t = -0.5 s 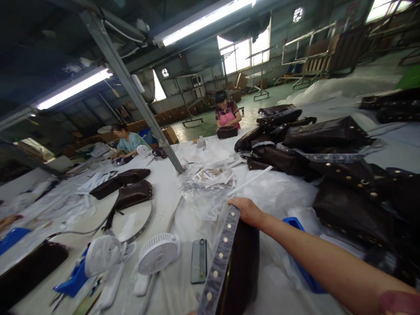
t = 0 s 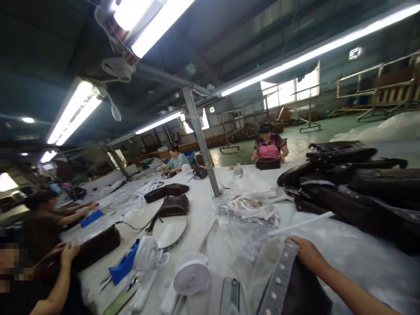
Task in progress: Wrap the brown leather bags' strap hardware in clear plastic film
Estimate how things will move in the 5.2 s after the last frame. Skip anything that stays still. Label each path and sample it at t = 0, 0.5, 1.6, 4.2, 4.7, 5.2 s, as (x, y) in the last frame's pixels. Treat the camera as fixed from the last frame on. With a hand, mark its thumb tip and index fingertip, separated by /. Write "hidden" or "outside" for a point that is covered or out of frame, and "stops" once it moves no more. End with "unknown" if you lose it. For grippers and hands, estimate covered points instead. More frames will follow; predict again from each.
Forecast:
brown leather bag with studded strap: (299, 289) outside outside (322, 264) (306, 283) (289, 303)
right hand: (292, 246)/(285, 247) (286, 256)/(279, 231) (260, 259)/(249, 253) (321, 254)/(312, 237) unknown

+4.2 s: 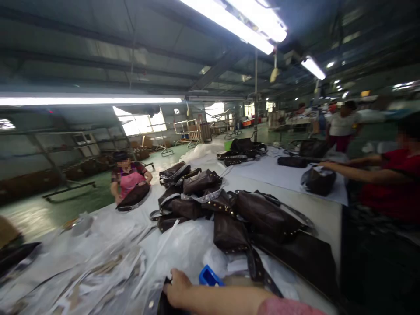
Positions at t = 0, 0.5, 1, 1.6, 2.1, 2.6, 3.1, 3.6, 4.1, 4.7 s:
brown leather bag with studded strap: (167, 302) outside outside outside outside outside outside outside outside outside

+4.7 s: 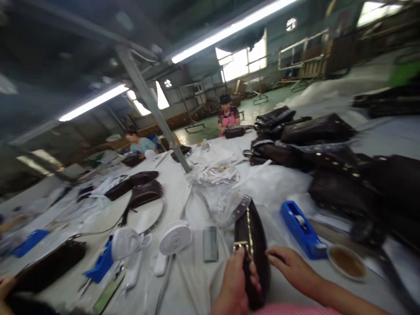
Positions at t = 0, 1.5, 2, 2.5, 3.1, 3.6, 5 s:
brown leather bag with studded strap: (252, 245) (262, 232) (262, 229) (262, 226) (258, 224) (258, 225) (244, 235)
clear plastic film sleeve: hidden hidden hidden hidden (304, 197) (301, 190) (246, 217)
left hand: (241, 244)/(250, 260) (253, 233)/(256, 243) (254, 232)/(255, 241) (255, 227)/(256, 238) (247, 225)/(249, 238) (249, 225)/(252, 236) (239, 238)/(245, 246)
right hand: (268, 255)/(264, 260) (298, 263)/(298, 266) (306, 223)/(303, 225) (323, 210)/(321, 207) (311, 203)/(314, 203) (309, 193)/(308, 197) (252, 223)/(257, 231)

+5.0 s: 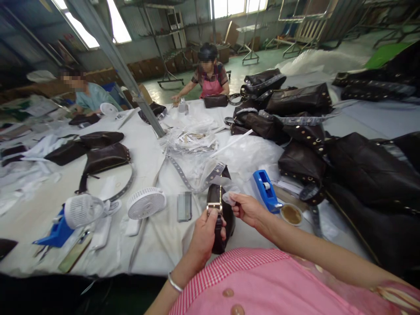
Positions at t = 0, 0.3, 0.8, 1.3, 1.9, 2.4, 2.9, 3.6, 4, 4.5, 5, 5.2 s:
clear plastic film sleeve: (224, 187) (223, 189) (223, 187) (219, 189) (218, 194) (220, 194) (218, 192) (217, 192) (216, 196) (216, 199) (219, 201) (216, 203)
left hand: (216, 209)/(220, 216) (216, 209)/(219, 215) (223, 209)/(226, 215) (222, 207)/(227, 217) (221, 216)/(223, 224) (223, 220)/(221, 226) (220, 217)/(218, 214) (221, 221)/(217, 231) (216, 215)/(218, 221) (219, 228)/(220, 222) (223, 229)/(218, 231) (220, 226)/(216, 223)
right hand: (230, 193)/(233, 201) (223, 195)/(225, 203) (221, 194)/(225, 204) (218, 201)/(223, 210) (218, 209)/(224, 218) (221, 207)/(225, 219) (225, 211)/(224, 210) (221, 218)/(224, 223) (225, 215)/(228, 220) (226, 219)/(225, 223) (226, 229)/(229, 233) (227, 217)/(229, 223)

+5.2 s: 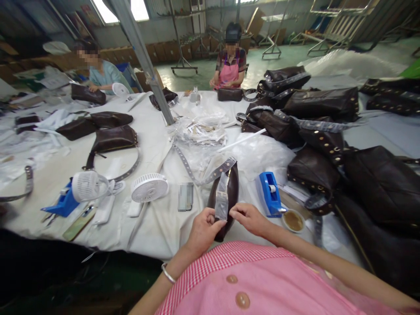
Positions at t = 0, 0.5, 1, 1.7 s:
brown leather bag with studded strap: (224, 198) (223, 199) (224, 195) (226, 182)
clear plastic film sleeve: (222, 199) (223, 194) (226, 190) (233, 191)
left hand: (224, 222)/(219, 218) (212, 218)/(214, 216) (222, 236)/(220, 224) (228, 217)/(227, 217)
right hand: (231, 214)/(232, 220) (222, 204)/(225, 211) (226, 198)/(225, 201) (231, 215)/(229, 215)

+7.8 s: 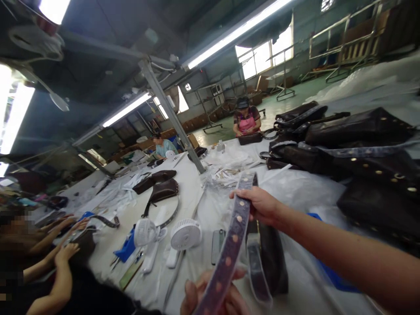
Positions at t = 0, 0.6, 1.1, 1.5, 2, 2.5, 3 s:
brown leather bag with studded strap: (266, 249) (266, 252) (263, 239) (265, 231) (258, 227) stops
clear plastic film sleeve: (257, 273) (257, 273) (247, 272) (256, 269) (249, 263) (260, 261) (259, 257)
left hand: (191, 297)/(239, 277) (229, 226)/(232, 228) (226, 218)/(228, 218) (239, 239)/(246, 240) (240, 247)/(242, 249) (251, 258)/(251, 261) (250, 263)/(248, 262)
right hand: (236, 192)/(231, 198) (241, 199)/(235, 209) (255, 270)/(261, 277) (249, 245)/(255, 261) (251, 259)/(244, 253) (254, 262)/(252, 261) (256, 246)/(247, 238)

